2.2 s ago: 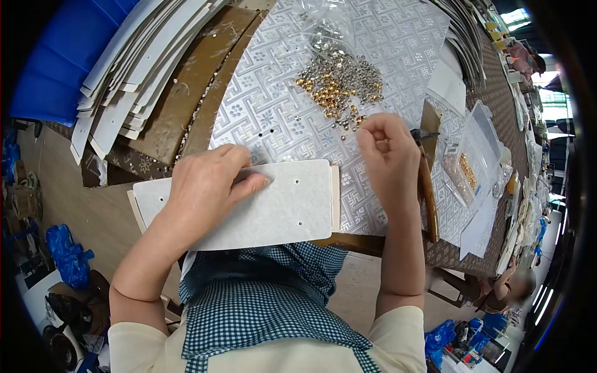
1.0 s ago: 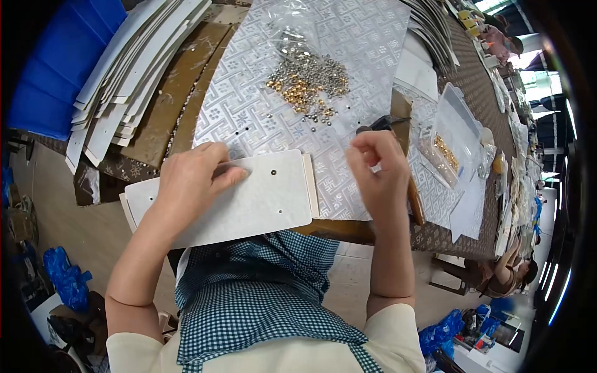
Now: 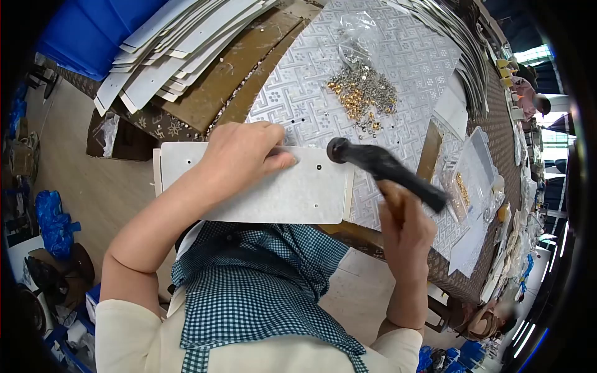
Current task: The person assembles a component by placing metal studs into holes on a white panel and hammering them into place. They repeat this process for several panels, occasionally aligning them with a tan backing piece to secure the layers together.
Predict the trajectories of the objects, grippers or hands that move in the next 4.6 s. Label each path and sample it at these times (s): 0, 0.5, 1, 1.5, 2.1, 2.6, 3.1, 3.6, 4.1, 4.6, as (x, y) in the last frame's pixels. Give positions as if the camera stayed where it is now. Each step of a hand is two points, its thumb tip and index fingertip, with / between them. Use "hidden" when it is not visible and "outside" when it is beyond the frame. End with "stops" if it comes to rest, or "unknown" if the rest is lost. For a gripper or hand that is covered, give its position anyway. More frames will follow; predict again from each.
white panel with tan backing: (254, 184) (253, 184) (260, 182) (262, 181) (248, 142) (279, 165) (316, 199) (293, 175) (274, 152) (271, 155)
hammer with wooden handle: (392, 193) (382, 202) (418, 188) stops
small metal stud ring: (319, 167) (319, 167) (319, 167) (319, 167) (263, 97) (310, 132) (347, 173) (317, 143) (313, 123) (314, 128)
left hand: (289, 161)/(268, 149) (290, 164)/(267, 152) (288, 164)/(269, 150) (289, 164)/(271, 151) (232, 105)/(210, 119) (273, 131)/(255, 136) (323, 165)/(297, 164) (281, 141)/(260, 146) (282, 131)/(252, 129) (288, 144)/(256, 131)
right hand: (383, 207)/(393, 198) (376, 218)/(388, 215) (409, 172)/(413, 163) (381, 124)/(382, 125) (325, 169)/(328, 164) (341, 159)/(339, 143) (350, 182)/(353, 161) (365, 158)/(358, 150) (346, 160)/(358, 172) (346, 164)/(362, 175)

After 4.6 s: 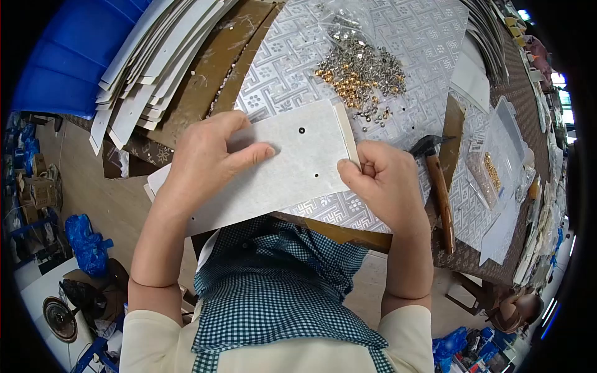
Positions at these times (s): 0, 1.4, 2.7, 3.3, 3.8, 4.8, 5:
white panel with tan backing: (257, 170) (250, 172) (244, 175) (245, 174) (241, 177) (256, 122) (265, 143)
hammer with wooden handle: (437, 181) (437, 181) (437, 181) (447, 181) (382, 209) (445, 188) (445, 188)
small metal stud ring: (301, 131) (299, 130) (299, 130) (299, 130) (299, 130) (173, 57) (162, 121)
small metal stud ring: hidden hidden (315, 174) (315, 174) (315, 174) (217, 12) (180, 65)
left hand: (273, 154)/(239, 144) (272, 154)/(241, 136) (270, 154)/(242, 134) (271, 154)/(241, 135) (270, 151)/(242, 137) (201, 116)/(212, 98) (221, 162)/(229, 151)
right hand: (346, 166)/(368, 176) (381, 132)/(382, 129) (334, 165)/(336, 157) (441, 201)/(455, 195) (380, 227)/(396, 221) (424, 209)/(422, 184) (375, 196)/(370, 178)

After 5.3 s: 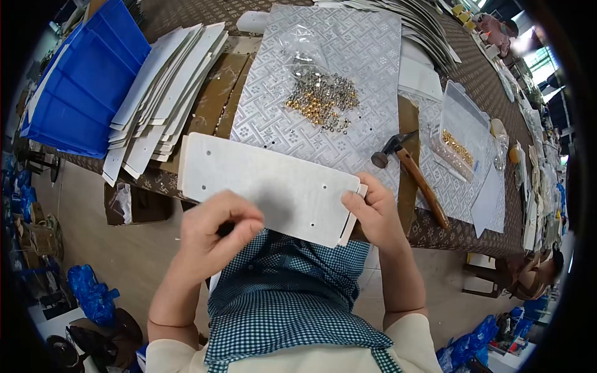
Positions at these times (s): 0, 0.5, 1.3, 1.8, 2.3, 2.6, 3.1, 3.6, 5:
white panel with tan backing: (271, 190) (253, 214) (243, 230) (250, 206) (252, 205) (252, 203) (252, 202) (248, 206) (245, 209)
hammer with wooden handle: (413, 171) (413, 171) (413, 171) (413, 171) (413, 171) (413, 171) (413, 171) (413, 171) (381, 198)
small metal stud ring: (207, 153) (191, 198) (183, 214) (188, 205) stops
small metal stud ring: hidden hidden hidden hidden hidden hidden (332, 123) (299, 177) (298, 178)
left hand: (259, 225)/(256, 216) (282, 200)/(261, 194) (267, 219)/(247, 212) (274, 187)/(261, 177) (276, 183)/(265, 171) (276, 182)/(267, 168) (276, 182)/(267, 169) (276, 181)/(266, 168) (271, 181)/(264, 168)
right hand: (343, 195)/(339, 188) (333, 132)/(333, 130) (301, 177)/(304, 176) (326, 179)/(344, 183) (325, 177)/(347, 179) (326, 171)/(342, 174) (339, 124)/(339, 121) (307, 177)/(308, 172) (361, 197)/(370, 195)

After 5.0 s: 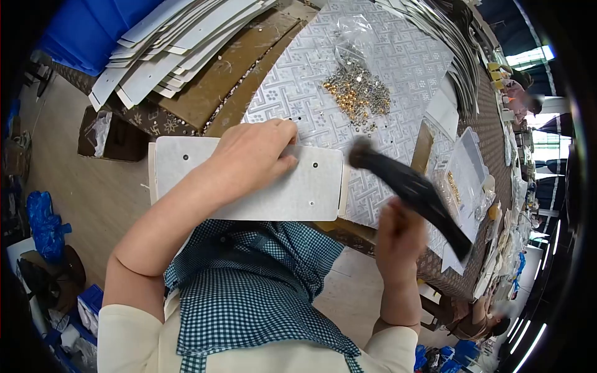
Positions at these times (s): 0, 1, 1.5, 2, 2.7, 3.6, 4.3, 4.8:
white panel with tan backing: (248, 180) (254, 180) (259, 178) (245, 132) (263, 148) (264, 153) stops
hammer with wooden handle: (400, 214) (407, 185) (420, 183) stops
small metal stud ring: (315, 165) (315, 165) (315, 165) (258, 89) (298, 120) (309, 127) stops
left hand: (288, 159)/(284, 142) (290, 161)/(284, 144) (290, 163)/(286, 145) (231, 102)/(219, 91) (270, 127)/(259, 114) (286, 143)/(276, 112) stops
right hand: (382, 208)/(388, 207) (415, 184)/(421, 172) (355, 116)/(361, 119) (327, 166)/(331, 163) (340, 153)/(350, 160) (336, 154)/(354, 167) (388, 129)/(388, 126) (381, 124)/(381, 123)

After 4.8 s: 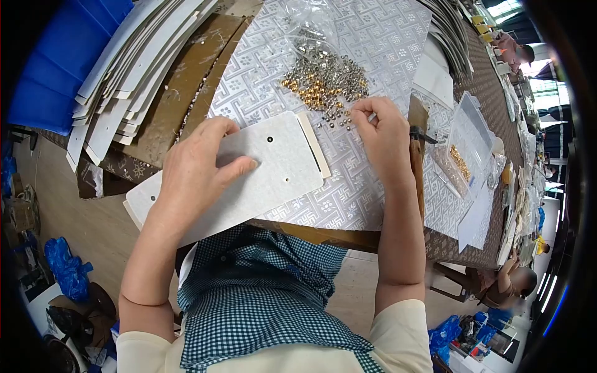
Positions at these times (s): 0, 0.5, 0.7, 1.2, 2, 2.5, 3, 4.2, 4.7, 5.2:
white panel with tan backing: (229, 179) (224, 182) (224, 183) (223, 183) (223, 184) (225, 179) (224, 181) (222, 175) (131, 8) hidden
hammer with wooden handle: (418, 171) (418, 171) (418, 171) (418, 171) (418, 171) (416, 169) (457, 194) (396, 191) (400, 197) (400, 197)
small metal stud ring: hidden hidden hidden hidden hidden hidden hidden (181, 231) (125, 102) hidden
small metal stud ring: (270, 139) (270, 139) (270, 139) (270, 139) (270, 139) (270, 139) (270, 139) (259, 122) hidden hidden
small metal stud ring: (352, 113) (300, 178) (282, 186) (289, 176) (286, 178) (287, 179) (287, 179) (281, 163) (123, 42) hidden
left hand: (251, 167)/(231, 136) (250, 166)/(231, 133) (250, 166)/(231, 133) (248, 164)/(229, 134) (248, 163)/(229, 134) (250, 162)/(231, 134) (250, 165)/(229, 135) (221, 140)/(225, 125) unknown
right hand: (359, 112)/(359, 110) (308, 178)/(313, 175) (288, 187)/(292, 186) (301, 180)/(294, 174) (296, 179)/(295, 176) (412, 169)/(427, 165) (431, 212)/(452, 194) (398, 206)/(403, 190) (363, 207)/(361, 202) (359, 204)/(360, 201)

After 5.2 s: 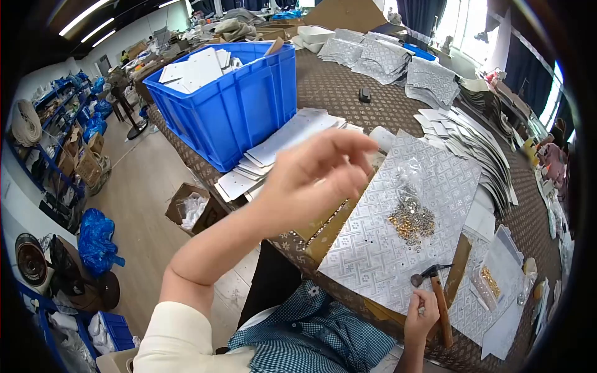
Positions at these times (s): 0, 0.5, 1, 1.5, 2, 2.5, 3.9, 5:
left hand: (362, 175)/(372, 146) outside (417, 364)/(444, 367) (423, 354)/(448, 359) (435, 284)/(453, 270) (426, 267)/(432, 275) (418, 277)/(433, 273) (357, 295)/(425, 313)
right hand: (415, 296)/(416, 293) (421, 294)/(422, 291) (422, 293)/(425, 290) (424, 294)/(425, 291) (425, 292)/(427, 288) (425, 293)/(427, 289) (424, 293)/(426, 289) (436, 239)/(437, 234)

